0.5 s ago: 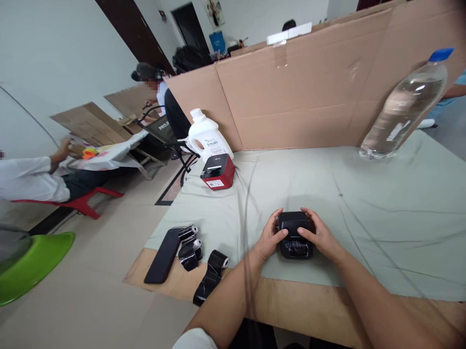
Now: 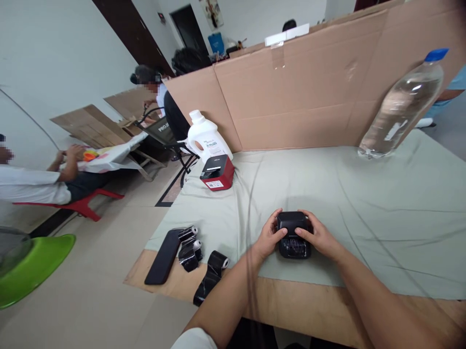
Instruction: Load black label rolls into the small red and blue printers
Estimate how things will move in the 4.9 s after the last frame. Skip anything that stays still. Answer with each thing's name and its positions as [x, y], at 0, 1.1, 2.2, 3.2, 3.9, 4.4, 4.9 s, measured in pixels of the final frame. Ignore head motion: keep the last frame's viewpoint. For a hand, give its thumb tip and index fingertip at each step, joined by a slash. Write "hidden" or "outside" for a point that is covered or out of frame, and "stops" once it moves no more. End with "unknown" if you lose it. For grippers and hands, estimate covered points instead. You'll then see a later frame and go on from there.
small dark blue printer: [293, 236] [379, 177] [385, 178] stops
small red and black printer: [218, 173] [218, 173] [225, 173] [297, 229] [294, 229] [293, 230] [297, 233]
left hand: [287, 230]/[282, 209] [287, 226]/[288, 230] [236, 174]/[220, 166] [271, 215]/[276, 204] [276, 237]/[272, 205] [277, 240]/[276, 205] [277, 226]/[280, 207]
right hand: [296, 228]/[296, 212] [393, 161]/[392, 164] [302, 228]/[300, 223] [321, 227]/[320, 210] [301, 269]/[300, 248] [295, 267]/[298, 252] [332, 224]/[322, 214]

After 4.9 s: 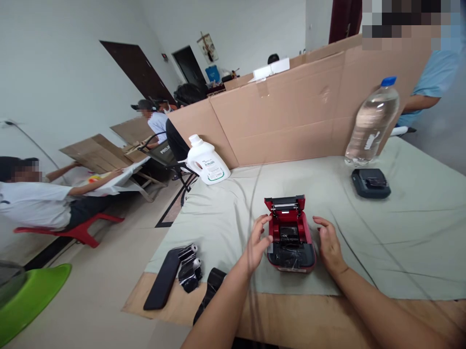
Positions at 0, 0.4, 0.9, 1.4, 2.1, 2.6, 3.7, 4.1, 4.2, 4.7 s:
black label roll: [215, 279] [215, 279] [215, 279] [215, 279] [215, 279] [213, 286] [293, 236] [292, 233] [292, 236] [287, 235]
black label roll: [289, 236] [292, 233] [291, 231] [230, 238] [227, 243] stops
left hand: [272, 237]/[274, 218] [289, 238]/[295, 231] [290, 236]/[294, 224] [233, 239]/[238, 227] [224, 243]/[228, 229] [218, 280]/[222, 265] [290, 239]/[294, 232] [291, 234]/[295, 227] [288, 228]/[295, 225] [268, 227]/[272, 209]
right hand: [322, 231]/[314, 222] [317, 227]/[311, 224] [315, 227]/[309, 225] [313, 228]/[307, 226] [312, 228]/[307, 226] [312, 228]/[308, 227] [312, 227]/[307, 226] [305, 266]/[298, 249] [298, 277]/[292, 253] [291, 275]/[288, 258]

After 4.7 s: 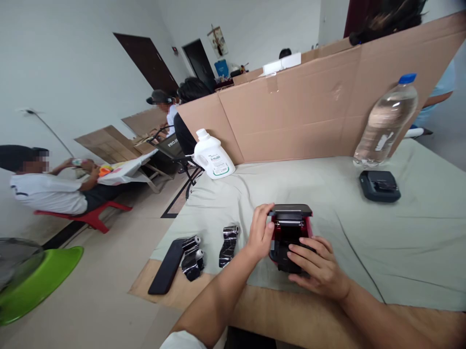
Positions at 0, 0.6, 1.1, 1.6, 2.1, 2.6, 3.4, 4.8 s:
small dark blue printer: [379, 186] [379, 186] [379, 186] [379, 186] [379, 186] [379, 186] [371, 180] [291, 232]
small red and black printer: [291, 238] [291, 237] [292, 237] [292, 243] [224, 181] [219, 184] stops
left hand: [271, 224]/[276, 206] [271, 253]/[280, 235] [269, 250]/[272, 231] [272, 258]/[268, 228] [212, 179]/[216, 181] [202, 183]/[204, 181] [269, 219]/[272, 222] [278, 231]/[276, 211]
right hand: [291, 272]/[289, 256] [289, 266]/[294, 239] [305, 265]/[304, 233] [310, 238]/[304, 225] [297, 245]/[293, 232] [297, 244]/[292, 233] [357, 184]/[369, 172] [289, 228]/[299, 213]

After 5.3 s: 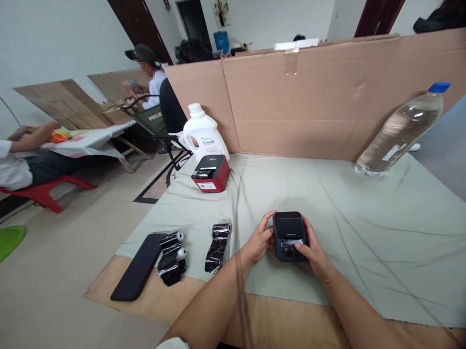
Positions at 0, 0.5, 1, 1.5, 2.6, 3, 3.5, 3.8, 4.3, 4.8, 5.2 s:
small dark blue printer: [290, 237] [298, 251] [292, 255] [292, 253] [291, 255] [291, 254] [290, 254] [291, 255] [291, 254] [293, 254] [297, 256]
black label roll: [219, 240] [219, 240] [219, 240] [219, 240] [219, 240] [219, 240] [219, 240] [219, 240] [223, 244] [254, 284] [303, 261]
black label roll: hidden [297, 242] [297, 242] [301, 246] [245, 285] [192, 281] [198, 276] stops
left hand: [277, 228]/[275, 212] [286, 241]/[287, 224] [280, 231]/[285, 230] [285, 236]/[289, 235] [245, 269]/[246, 252] [198, 259]/[203, 249] [167, 247]/[179, 233] [166, 248]/[178, 235] [220, 237]/[232, 224] [250, 285]/[260, 265] [292, 263]/[305, 249]
right hand: [296, 240]/[299, 215] [312, 224]/[305, 226] [305, 225]/[301, 234] [308, 224]/[303, 221] stops

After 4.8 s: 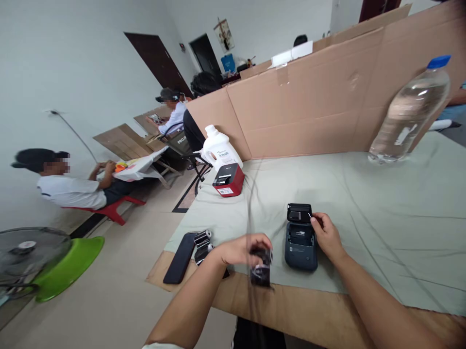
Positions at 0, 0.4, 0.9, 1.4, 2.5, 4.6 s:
small dark blue printer: [301, 242] [306, 243] [305, 243] [305, 241] [300, 244] [390, 177]
black label roll: [261, 260] [305, 243] [305, 238] [305, 234] hidden hidden
left hand: [262, 266]/[271, 251] [300, 250]/[311, 236] [301, 241]/[306, 232] [305, 238]/[309, 227] [291, 232]/[295, 220] [298, 232]/[297, 231]
right hand: [312, 217]/[311, 216] [312, 218]/[311, 216] [312, 217]/[311, 216] [312, 218]/[311, 215] [309, 224]/[306, 223] [402, 182]/[417, 182]

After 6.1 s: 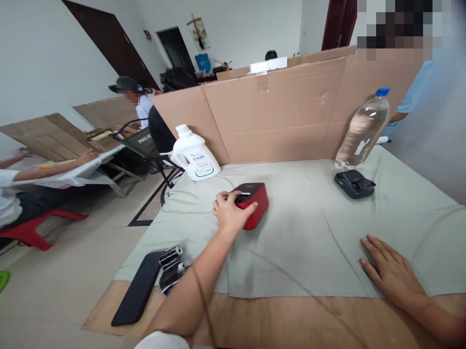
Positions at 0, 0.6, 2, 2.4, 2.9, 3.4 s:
small red and black printer: [249, 205] [284, 246] [285, 239] [286, 243] [292, 242] [290, 244]
left hand: [253, 204]/[240, 193] [298, 275]/[276, 247] [267, 251]/[262, 217] [269, 251]/[265, 219] [285, 235]/[291, 230] [288, 239]/[292, 229]
right hand: [363, 259]/[361, 240] [363, 260]/[362, 241] [294, 273]/[292, 258] [298, 275]/[295, 250] [319, 233]/[310, 226] [315, 232]/[307, 227]

